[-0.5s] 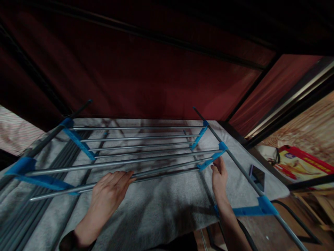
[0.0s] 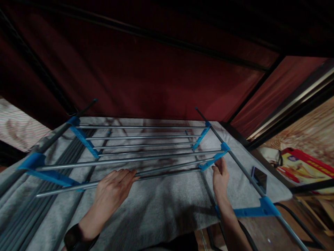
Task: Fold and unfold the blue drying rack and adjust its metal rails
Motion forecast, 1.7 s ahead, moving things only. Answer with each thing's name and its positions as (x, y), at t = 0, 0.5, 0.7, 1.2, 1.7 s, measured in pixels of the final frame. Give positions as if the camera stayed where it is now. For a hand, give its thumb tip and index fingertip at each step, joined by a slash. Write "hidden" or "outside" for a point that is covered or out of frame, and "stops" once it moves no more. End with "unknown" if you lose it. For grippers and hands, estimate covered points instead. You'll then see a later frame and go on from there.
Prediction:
left hand: (136, 179)/(138, 173) (137, 177)/(136, 174) (137, 177)/(137, 175) (137, 177)/(138, 171) (33, 198)/(49, 192)
right hand: (214, 166)/(219, 156) (209, 173)/(219, 163) (185, 185)/(182, 173) (158, 175)/(147, 168) (159, 175)/(148, 170)

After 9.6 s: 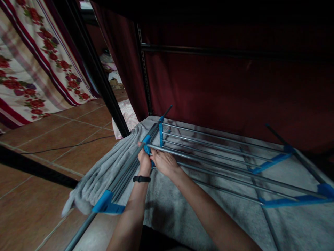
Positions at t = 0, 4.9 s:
blue and metal drying rack: (210, 163) (211, 149)
gray metal rod: (208, 172) (209, 157)
left hand: (140, 142)/(147, 149) (151, 137)/(158, 138)
right hand: (151, 158)/(151, 150) (282, 183)/(282, 187)

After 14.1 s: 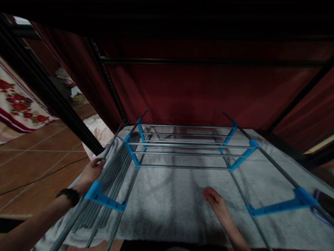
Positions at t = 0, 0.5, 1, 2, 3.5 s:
gray metal rod: hidden hidden (138, 141) (188, 163) (176, 188)
right hand: (206, 194)/(205, 192) (206, 193)/(205, 192) (209, 192)/(207, 192) (218, 194)/(216, 189) (231, 183)/(231, 183)

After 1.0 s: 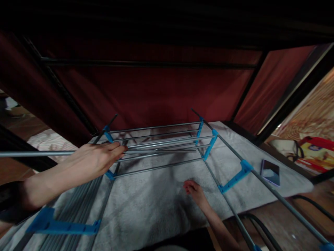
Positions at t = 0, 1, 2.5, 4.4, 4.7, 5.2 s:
gray metal rod: (99, 151) (161, 163) (157, 190) (167, 187) (162, 192) (157, 197)
left hand: (117, 154)/(121, 154) (177, 166)/(176, 166) (160, 191)/(162, 189) (172, 187)/(172, 187) (173, 189)/(175, 188) (176, 192)/(176, 193)
right hand: (186, 185)/(185, 185) (194, 184)/(193, 180) (205, 172)/(205, 172) unknown

